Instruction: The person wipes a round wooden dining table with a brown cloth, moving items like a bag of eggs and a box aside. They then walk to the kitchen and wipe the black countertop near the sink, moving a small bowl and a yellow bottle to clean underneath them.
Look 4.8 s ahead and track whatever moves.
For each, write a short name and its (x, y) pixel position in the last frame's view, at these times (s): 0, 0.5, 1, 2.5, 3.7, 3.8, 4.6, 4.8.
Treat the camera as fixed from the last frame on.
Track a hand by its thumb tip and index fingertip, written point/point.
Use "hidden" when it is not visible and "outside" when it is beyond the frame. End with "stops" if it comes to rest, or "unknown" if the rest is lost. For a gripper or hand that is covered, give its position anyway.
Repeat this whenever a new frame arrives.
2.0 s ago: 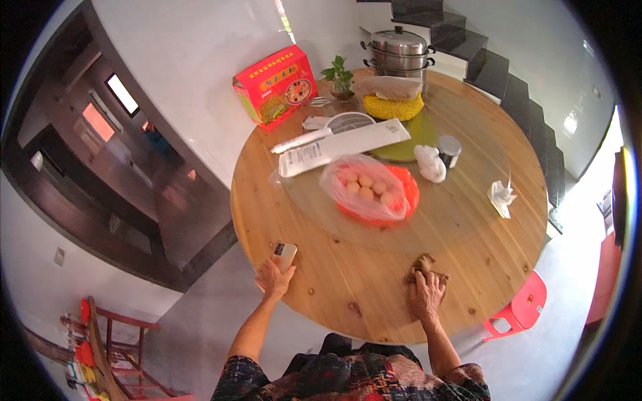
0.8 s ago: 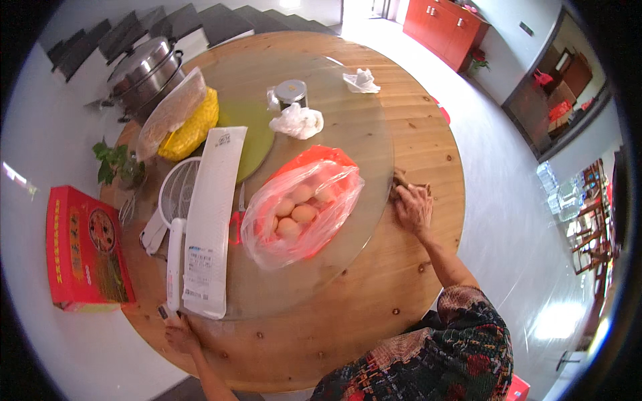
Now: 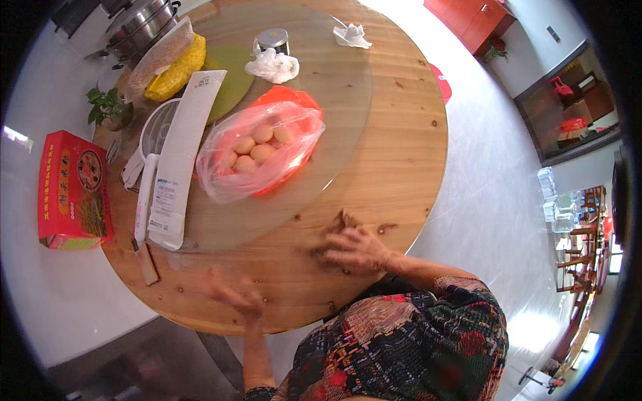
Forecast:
brown cloth: (339, 233) (397, 80) (416, 136) (375, 92) (396, 153) (396, 157) (389, 61) (386, 74)
left hand: (244, 280)/(219, 269) (365, 213)/(346, 193) (361, 205)/(341, 190) (367, 201)/(339, 194) (405, 220)/(399, 219) (413, 214)/(408, 215) (467, 156)/(462, 161) (460, 144)/(456, 148)
right hand: (347, 265)/(328, 257) (397, 91)/(395, 81) (416, 163)/(413, 145) (369, 113)/(367, 96) (404, 178)/(394, 166) (405, 180)/(395, 169) (395, 76)/(388, 63) (398, 93)/(388, 82)

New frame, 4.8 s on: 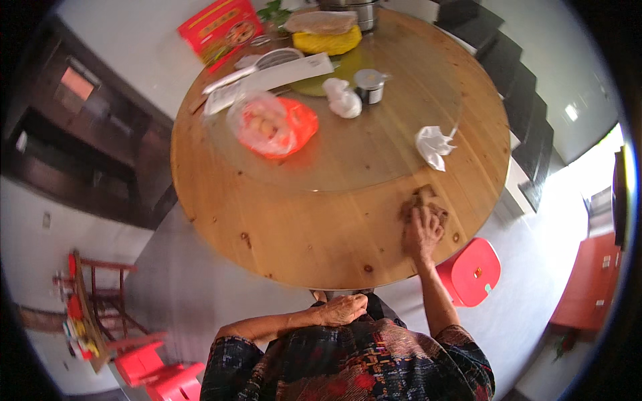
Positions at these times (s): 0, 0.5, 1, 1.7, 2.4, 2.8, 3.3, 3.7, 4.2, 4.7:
brown cloth: (423, 206) (370, 200) (307, 215) (377, 209) (272, 202) (227, 175) (249, 225) (378, 194) (364, 153) (401, 189)
left hand: (365, 311)/(360, 308) (295, 268)/(288, 268) (262, 263)/(255, 263) (332, 305)/(332, 298) (264, 318)/(273, 319) (260, 328)/(262, 333) (272, 331)/(277, 332) (259, 295)/(257, 295) (326, 224)/(320, 204) (375, 174)/(366, 152)
right hand: (410, 227)/(415, 211) (368, 219)/(364, 203) (294, 240)/(288, 229) (363, 229)/(357, 214) (265, 225)/(254, 208) (220, 193)/(212, 186) (252, 253)/(237, 246) (371, 202)/(368, 183) (351, 158)/(345, 149) (385, 211)/(379, 201)

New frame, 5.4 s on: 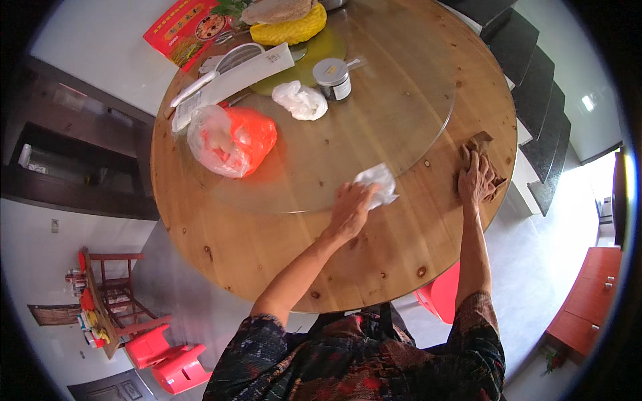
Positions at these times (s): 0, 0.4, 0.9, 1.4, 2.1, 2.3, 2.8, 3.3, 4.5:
brown cloth: (480, 160) (399, 200) (390, 258) (485, 177) (355, 157) (375, 105) (337, 134) (348, 142) (374, 260)
crumpled white tissue: (377, 185) (304, 234) (284, 234) (332, 229) (340, 221) (345, 216) (352, 215) (342, 220) (334, 213)
bundled white plastic bag: (300, 100) (300, 100) (300, 100) (300, 100) (300, 100) (300, 100) (296, 102) (281, 96) (281, 96)
left hand: (365, 198)/(374, 188) (298, 250)/(298, 238) (291, 249)/(279, 243) (330, 241)/(319, 222) (332, 228)/(331, 205) (337, 223)/(336, 202) (345, 222)/(343, 201) (337, 226)/(331, 206) (324, 224)/(325, 201)
right hand: (463, 170)/(471, 154) (371, 212)/(376, 196) (370, 288)/(365, 271) (469, 192)/(474, 173) (365, 169)/(354, 164) (384, 114)/(376, 106) (322, 146)/(321, 136) (354, 159)/(342, 150) (368, 287)/(362, 272)

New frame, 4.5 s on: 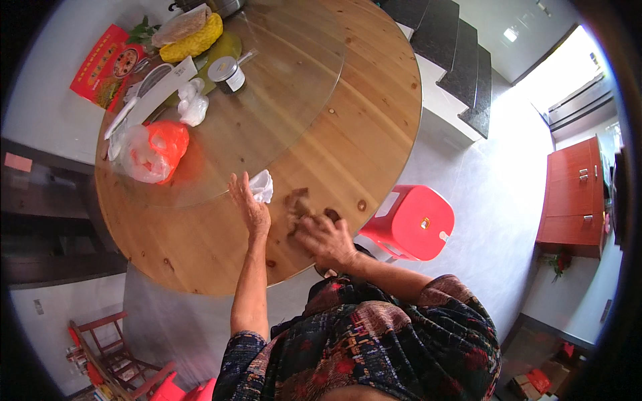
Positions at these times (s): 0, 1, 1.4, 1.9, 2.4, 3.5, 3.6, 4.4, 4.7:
brown cloth: (309, 216) (225, 213) (174, 215) (178, 260) (148, 212) (126, 211) (135, 217) (85, 219) (74, 207)
crumpled white tissue: (261, 186) (240, 261) (233, 286) (198, 321) (179, 305) (116, 285) (112, 282) (80, 232) (75, 215)
left hand: (254, 200)/(247, 176) (242, 271)/(236, 265) (235, 296)/(226, 291) (198, 327)/(195, 323) (174, 303)/(175, 303) (114, 281)/(115, 279) (109, 277)/(112, 276) (78, 224)/(82, 226) (73, 208)/(76, 209)
right hand: (314, 243)/(302, 230) (228, 227)/(212, 213) (173, 231)/(165, 224) (188, 277)/(179, 277) (152, 231)/(143, 222) (128, 221)/(126, 211) (135, 223)/(134, 211) (84, 219)/(83, 217) (73, 206)/(73, 206)

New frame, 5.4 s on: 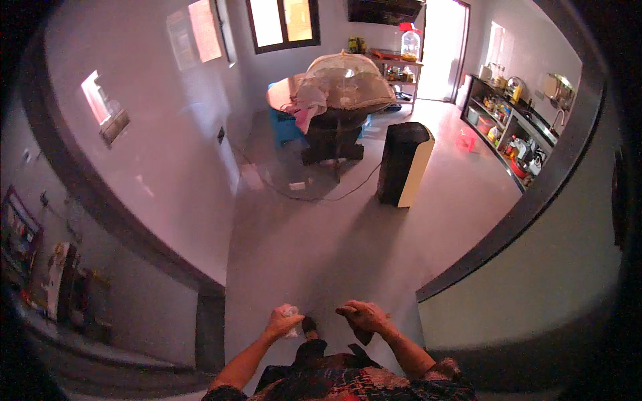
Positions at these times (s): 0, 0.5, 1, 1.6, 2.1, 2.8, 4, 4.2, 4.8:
brown cloth: (359, 326) (394, 264) (382, 209) (335, 179) (352, 196) (457, 196) (512, 159) (512, 139) (513, 123)
crumpled white tissue: (292, 321) (323, 227) (223, 165) (132, 135) (221, 125) (423, 161) (500, 153) (509, 144) (516, 126)
left hand: (304, 317)/(297, 314) (330, 228)/(326, 226) (221, 165)/(220, 163) (128, 136)/(124, 126) (221, 125)/(220, 118) (429, 161)/(422, 163) (506, 148)/(500, 158) (516, 139)/(517, 148) (515, 121)/(516, 124)
right hand: (350, 314)/(348, 307) (395, 248)/(395, 246) (379, 199)/(378, 206) (325, 170)/(328, 177) (354, 188)/(357, 185) (462, 192)/(465, 190) (514, 157)/(516, 156) (514, 140)/(516, 135) (515, 125)/(516, 125)

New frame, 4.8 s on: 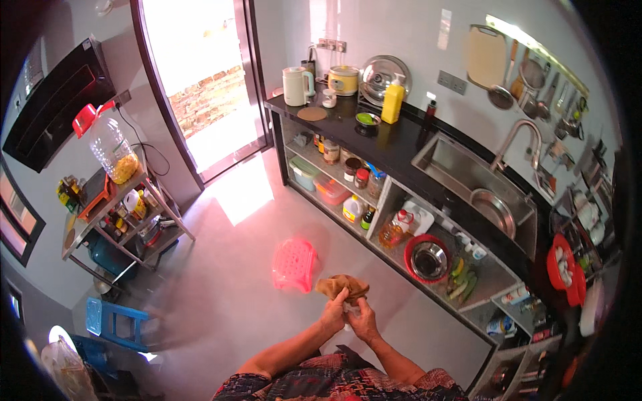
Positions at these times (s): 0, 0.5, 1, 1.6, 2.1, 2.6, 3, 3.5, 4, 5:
brown cloth: (341, 287) (352, 202) (376, 148) (370, 133) (372, 137) (372, 137) (372, 137) (369, 134) (400, 135) (399, 130)
left hand: (346, 287)/(351, 284) (347, 188)/(347, 190) (378, 138)/(377, 141) (386, 149)/(389, 140) (394, 161)/(394, 158) (401, 175)/(398, 173) (397, 160)/(394, 157) (359, 129)/(355, 123) (356, 124)/(354, 129) (353, 127)/(352, 129)
right hand: (346, 312)/(352, 302) (387, 329)/(385, 330) (406, 269)/(405, 273) (385, 237)/(383, 239) (384, 198)/(385, 202) (397, 197)/(398, 204) (404, 235)/(406, 240) (365, 143)/(369, 131) (398, 131)/(403, 126) (397, 132)/(398, 126)

